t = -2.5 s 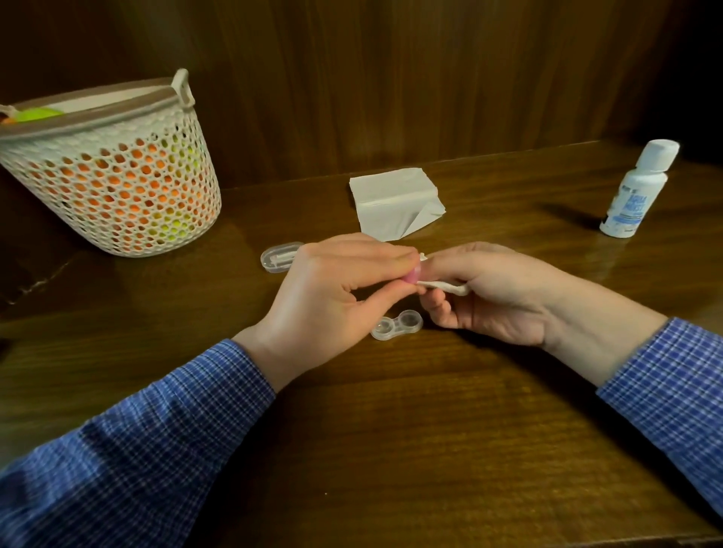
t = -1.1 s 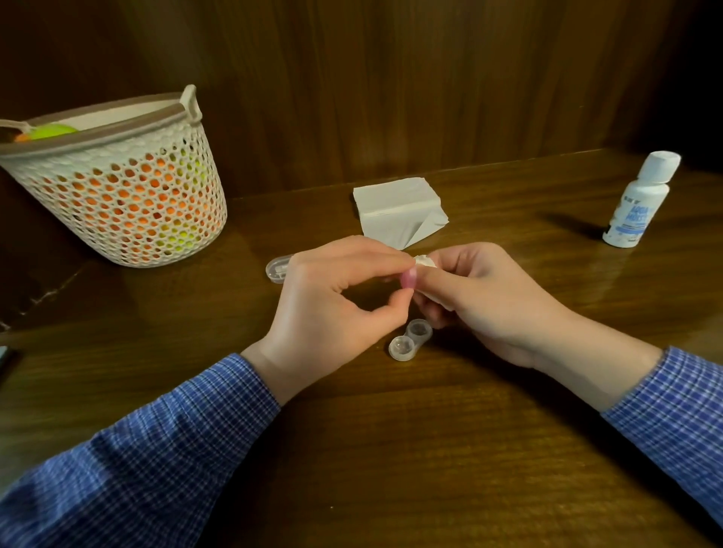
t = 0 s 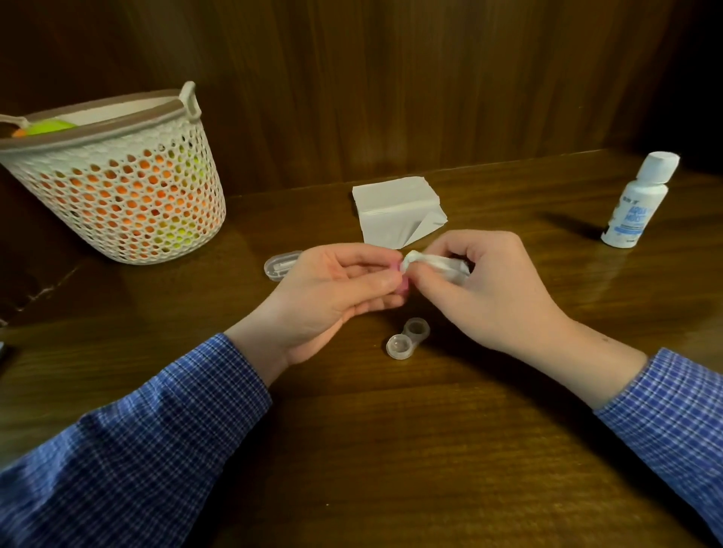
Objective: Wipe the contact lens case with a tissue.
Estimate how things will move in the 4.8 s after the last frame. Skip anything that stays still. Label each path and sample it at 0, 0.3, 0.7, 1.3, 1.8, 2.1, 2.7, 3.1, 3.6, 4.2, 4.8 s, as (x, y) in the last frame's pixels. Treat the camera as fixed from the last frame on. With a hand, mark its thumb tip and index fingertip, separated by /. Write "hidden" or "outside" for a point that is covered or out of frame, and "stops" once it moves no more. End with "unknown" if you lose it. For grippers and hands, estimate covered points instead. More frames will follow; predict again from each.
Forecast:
pink lens case cap: (402, 278) (371, 277) (372, 286) hidden hidden hidden hidden hidden hidden hidden hidden
pink lens case cap: hidden (416, 272) (414, 271) (382, 266) (377, 259) (382, 267) (386, 264) (397, 263) (385, 279) (397, 266) (388, 279)
small folded white tissue: (436, 263) (472, 233) (436, 257) (423, 257) (407, 249) (418, 264) (410, 262) (429, 285) (417, 272) (430, 287) (418, 265)
left hand: (390, 280)/(406, 260) (377, 288)/(379, 266) (374, 286)/(379, 269) (383, 261)/(406, 275) (373, 260)/(401, 251) (380, 271)/(407, 266) (378, 270)/(403, 263) (391, 277)/(398, 243) (387, 266)/(408, 286) (393, 282)/(401, 246) (396, 271)/(417, 279)
right hand: (408, 263)/(411, 278) (459, 236)/(454, 237) (400, 271)/(418, 270) (375, 272)/(375, 258) (402, 242)/(400, 256) (383, 264)/(390, 268) (379, 272)/(391, 266) (397, 265)/(385, 267) (385, 283)/(384, 276) (397, 272)/(383, 277) (391, 277)/(388, 272)

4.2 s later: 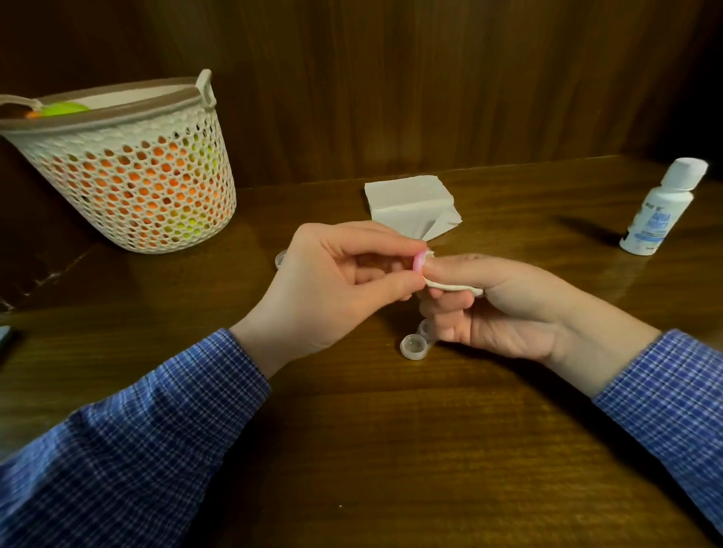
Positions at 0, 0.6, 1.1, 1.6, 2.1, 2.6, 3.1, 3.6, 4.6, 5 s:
clear two-well contact lens case: (420, 340) (420, 340) (420, 340) (420, 340) (410, 329) (396, 330) (397, 330) (397, 331) (414, 332) (411, 331)
pink lens case cap: (419, 263) (409, 276) (415, 261) (435, 287) hidden hidden hidden (435, 289) stops
small folded white tissue: (451, 287) (438, 264) (436, 262) (447, 273) (443, 291) (419, 313) (419, 314) (429, 319) (446, 300) (462, 329)
left hand: (412, 280)/(422, 244) (417, 269)/(436, 278) (408, 261)/(426, 259) (440, 353)/(422, 306) (420, 342)/(417, 328) (421, 336)/(403, 335) (416, 335)/(406, 336) (413, 334)/(409, 332) (410, 343)/(410, 331) (410, 340)/(407, 334)
right hand: (418, 270)/(402, 274) (410, 275)/(406, 270) (414, 257)/(415, 259) (422, 276)/(432, 280) (413, 293)/(422, 296) (409, 317)/(394, 316) (407, 314)/(396, 314) (416, 322)/(407, 329) (436, 295)/(424, 297) (451, 323)/(441, 331)

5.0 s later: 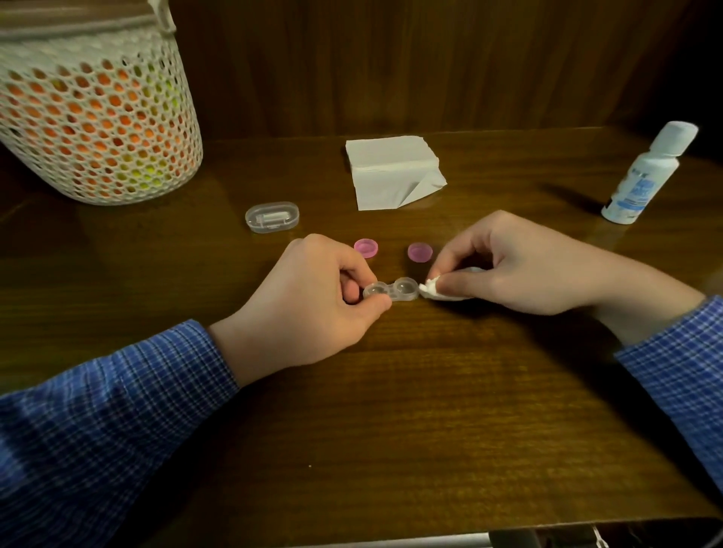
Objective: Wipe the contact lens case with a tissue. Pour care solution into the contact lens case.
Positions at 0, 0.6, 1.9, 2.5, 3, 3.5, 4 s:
small folded white tissue: (443, 290) (417, 287) (322, 188) stops
white care solution bottle: (646, 176) (646, 176) (646, 176) (646, 176) (606, 159) (386, 207) (397, 249)
left hand: (388, 300)/(386, 295) (394, 305)/(388, 284) (394, 290)/(387, 252) (540, 346)/(532, 318) (535, 295)/(518, 262) (362, 180)/(375, 168) (352, 183)/(375, 180)
right hand: (431, 284)/(422, 292) (408, 282)/(398, 288) (338, 166)/(353, 165) (671, 194)/(719, 177) (577, 158)/(608, 138) (338, 214)/(355, 205) (358, 228)/(346, 237)

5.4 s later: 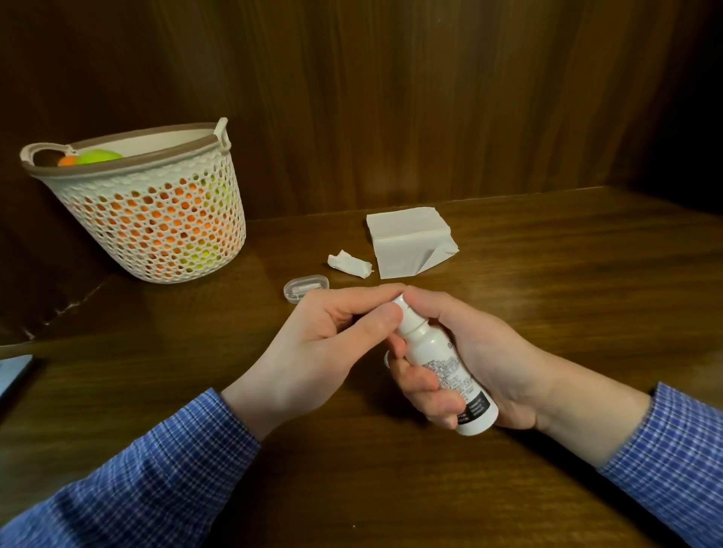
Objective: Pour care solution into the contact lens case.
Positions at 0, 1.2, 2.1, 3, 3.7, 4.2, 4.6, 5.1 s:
clear two-well contact lens case: (387, 359) (387, 359) (387, 359) (408, 360) stops
white care solution bottle: (444, 367) (425, 300) (466, 291) (444, 297) stops
left hand: (398, 300)/(434, 322) (346, 265)/(376, 263) (413, 370)/(416, 332) (405, 367)/(408, 328) stops
right hand: (392, 291)/(397, 355) (426, 287)/(383, 290) (457, 271)/(447, 278) (422, 287)/(423, 281) (417, 291)/(419, 286) stops

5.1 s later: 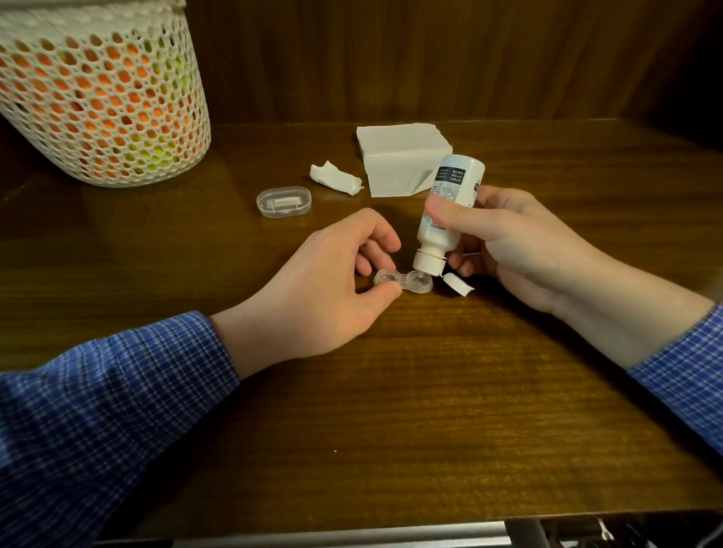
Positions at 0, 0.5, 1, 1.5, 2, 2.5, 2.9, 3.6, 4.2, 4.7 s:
right hand: (424, 199)/(419, 200) (426, 198)/(422, 201) (427, 198)/(421, 201) (426, 198)/(422, 204) (432, 187)/(432, 198) stops

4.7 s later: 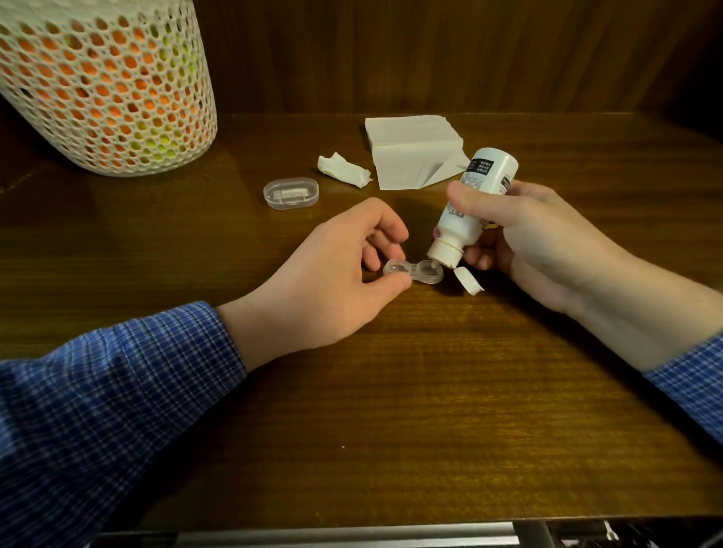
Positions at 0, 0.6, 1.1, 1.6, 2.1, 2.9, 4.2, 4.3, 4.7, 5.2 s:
clear two-well contact lens case: (413, 271) (413, 271) (413, 271) (413, 272) (413, 272) (414, 272) (414, 272) (414, 273) (415, 282) (435, 282)
white care solution bottle: (473, 205) (473, 205) (474, 203) (472, 204) (471, 205) (471, 206) (484, 195) (489, 194) stops
left hand: (409, 278)/(410, 235) (409, 281)/(413, 238) (409, 281)/(412, 241) (409, 281)/(412, 242) (410, 281)/(414, 241) (409, 281)/(411, 243) (411, 283)/(411, 240) (417, 287)/(414, 240) (427, 314)/(416, 244) (431, 299)/(429, 234)
right hand: (443, 184)/(446, 189) (441, 185)/(446, 190) (444, 184)/(448, 191) (443, 183)/(444, 194) (441, 186)/(444, 193) (440, 187)/(445, 196) (459, 167)/(460, 194) (464, 163)/(462, 190) (469, 166)/(468, 189) (470, 166)/(466, 192)

